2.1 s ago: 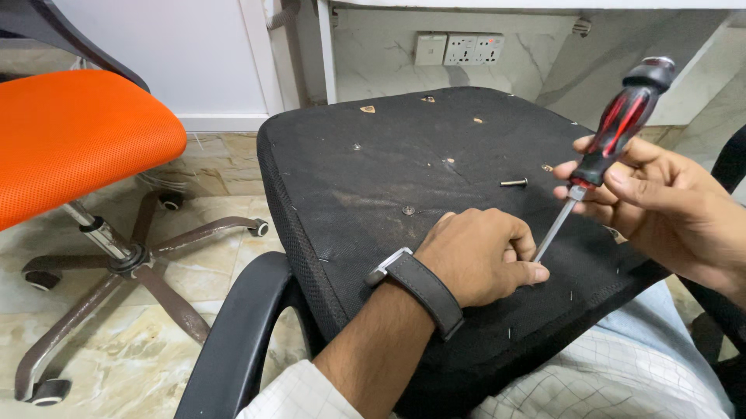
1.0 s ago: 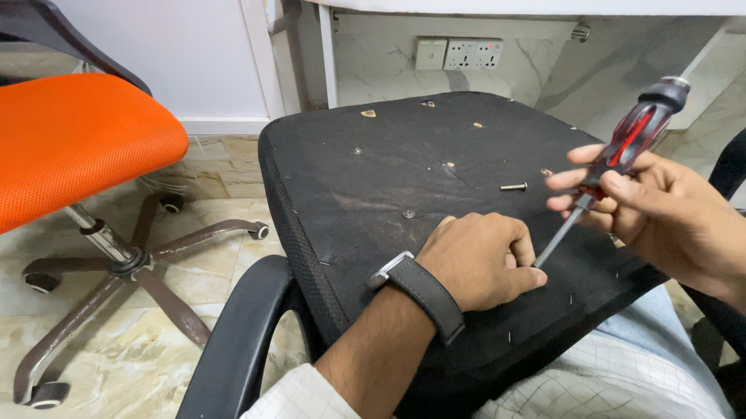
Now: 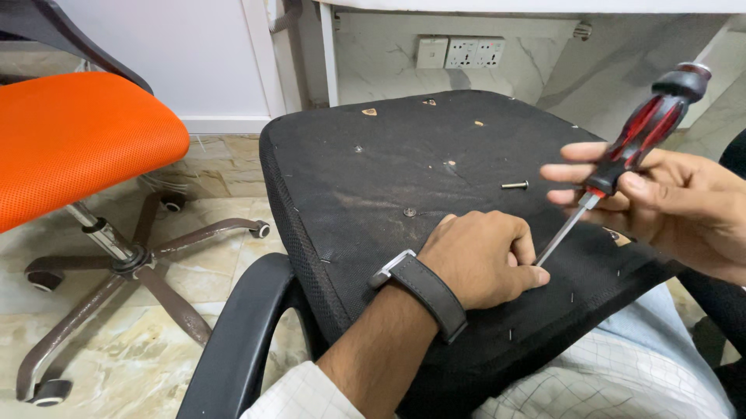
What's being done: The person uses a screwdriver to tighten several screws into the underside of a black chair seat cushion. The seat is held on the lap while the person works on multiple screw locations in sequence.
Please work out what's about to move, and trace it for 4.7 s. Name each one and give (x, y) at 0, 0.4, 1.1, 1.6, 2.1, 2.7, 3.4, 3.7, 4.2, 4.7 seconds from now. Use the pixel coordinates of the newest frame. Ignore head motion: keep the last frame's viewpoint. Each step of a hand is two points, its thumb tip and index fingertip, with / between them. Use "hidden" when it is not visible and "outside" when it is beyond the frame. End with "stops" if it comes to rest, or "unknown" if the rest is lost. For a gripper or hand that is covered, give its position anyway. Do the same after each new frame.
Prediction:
red and black screwdriver: (625, 151) (621, 158) (619, 156) (594, 149) (590, 145) (592, 148) (594, 149) (593, 145) (608, 142) (608, 148)
right hand: (627, 179)/(583, 161) (624, 176)/(583, 163) (607, 172)/(590, 169) (594, 167)/(575, 135) (588, 159)/(568, 134) (605, 166)/(571, 130) (602, 167)/(563, 140) (595, 161)/(563, 139) (610, 171)/(568, 140) (611, 177)/(571, 140)

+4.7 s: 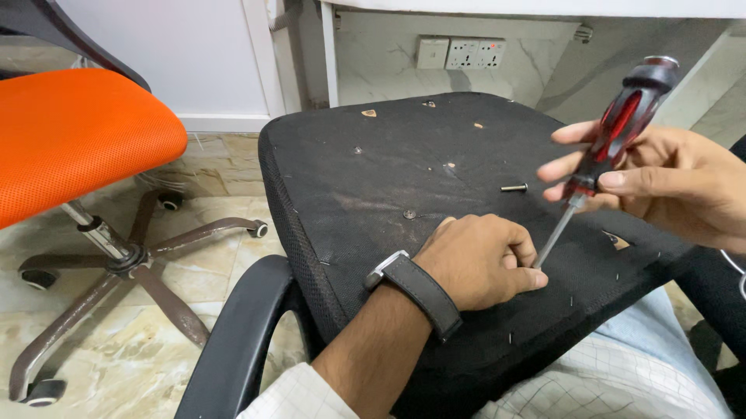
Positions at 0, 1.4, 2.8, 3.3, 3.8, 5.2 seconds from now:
red and black screwdriver: (605, 151) (599, 150) (591, 154) (586, 155) (596, 155) (594, 157)
right hand: (608, 179)/(568, 142) (584, 176)/(565, 168) (597, 175)/(558, 165) (592, 177)/(561, 154) (601, 177)/(562, 147) (606, 169)/(558, 154)

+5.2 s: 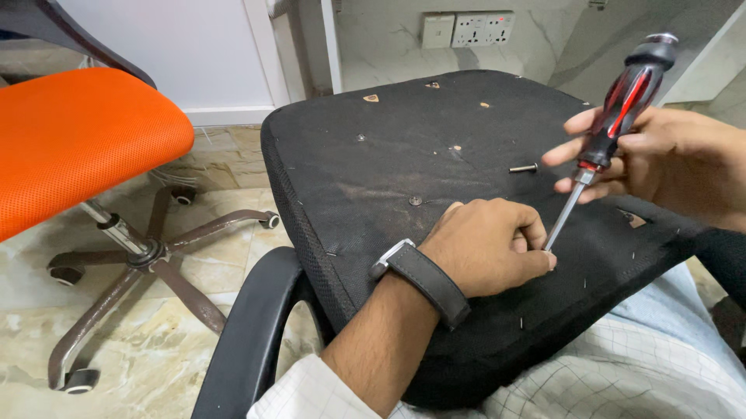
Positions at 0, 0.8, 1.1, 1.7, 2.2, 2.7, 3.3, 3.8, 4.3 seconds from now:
red and black screwdriver: (611, 129) (617, 132) (614, 133) (617, 135) (618, 134) (612, 127) (630, 125) (616, 128) (626, 128)
right hand: (623, 142)/(571, 128) (607, 156)/(577, 142) (611, 172)/(568, 148) (609, 171)/(571, 146) (616, 164)/(568, 137) (615, 154)/(575, 130) (608, 157)/(591, 149) (624, 151)/(592, 135) (614, 158)/(589, 148)

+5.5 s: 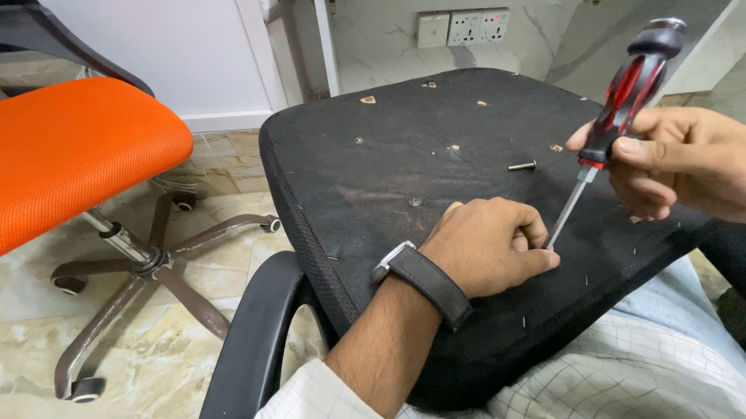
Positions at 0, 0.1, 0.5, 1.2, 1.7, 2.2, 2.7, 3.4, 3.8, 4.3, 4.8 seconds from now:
red and black screwdriver: (613, 122) (620, 123) (620, 122) (622, 125) (605, 124) (619, 123) (623, 126) (637, 125) (627, 128) (618, 128) (631, 125)
right hand: (617, 148)/(587, 156) (611, 147)/(605, 158) (603, 151)/(592, 147) (608, 150)/(587, 146) (617, 153)/(579, 128) (608, 148)/(578, 127) (611, 155)/(583, 138) (614, 153)/(593, 141) (615, 151)/(585, 140) (615, 151)/(575, 135) (608, 154)/(576, 139)

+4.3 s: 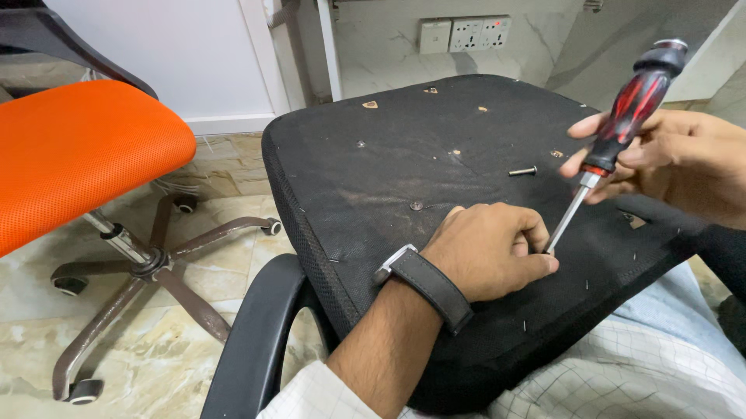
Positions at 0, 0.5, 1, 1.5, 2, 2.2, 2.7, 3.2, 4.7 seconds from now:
red and black screwdriver: (617, 133) (629, 130) (621, 134) (632, 135) (633, 135) (629, 133) (630, 130) (643, 131) (665, 123)
dark round-head screw: (548, 253) (547, 250) (547, 251) (550, 254) (550, 255) (550, 254) (549, 254) hidden (458, 286)
left hand: (554, 268)/(536, 260) (555, 269)/(541, 260) (556, 268)/(539, 259) (553, 269)/(538, 263) (555, 270)/(537, 262) (553, 269)/(538, 260) (554, 269)/(537, 263) (553, 267)/(538, 260) (352, 186)/(305, 155)
right hand: (614, 156)/(574, 139) (607, 159)/(575, 144) (616, 154)/(577, 146) (615, 156)/(585, 146) (610, 163)/(590, 158) (614, 168)/(585, 159) (614, 164)/(587, 159) (602, 170)/(579, 153) (642, 138)/(653, 151)

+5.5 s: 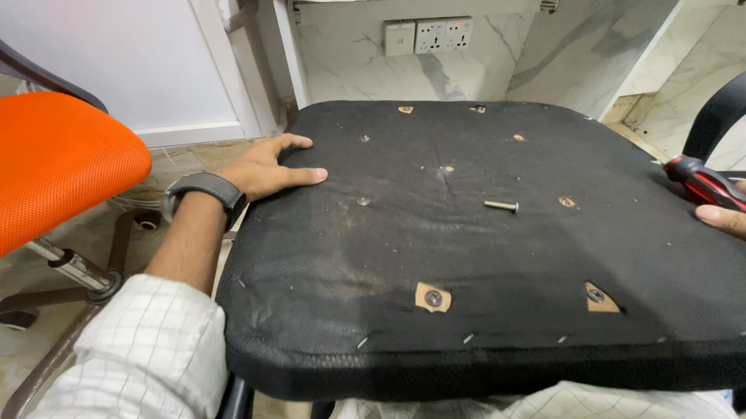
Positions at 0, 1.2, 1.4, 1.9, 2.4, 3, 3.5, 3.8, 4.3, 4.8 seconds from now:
red and black screwdriver: (717, 190) (622, 171) (641, 152) (636, 105) (631, 110) (590, 102) (588, 101) (599, 101) (590, 105) (591, 104)
left hand: (326, 176)/(307, 144) (456, 182)/(452, 169) (439, 181)/(441, 172) (481, 184)/(496, 184) (544, 199)/(541, 193) (528, 188)/(535, 184) (532, 191)/(532, 160) (528, 192)/(531, 161) (526, 193)/(521, 161) (508, 185)/(511, 172)
right hand: (684, 210)/(702, 197) (610, 188)/(618, 171) (617, 168)/(632, 143) (643, 81)/(630, 99) (626, 87)/(632, 99) (559, 150)/(549, 155) (555, 158)/(540, 167) (551, 173)/(558, 175) (559, 165)/(556, 172) (574, 143)/(559, 151)

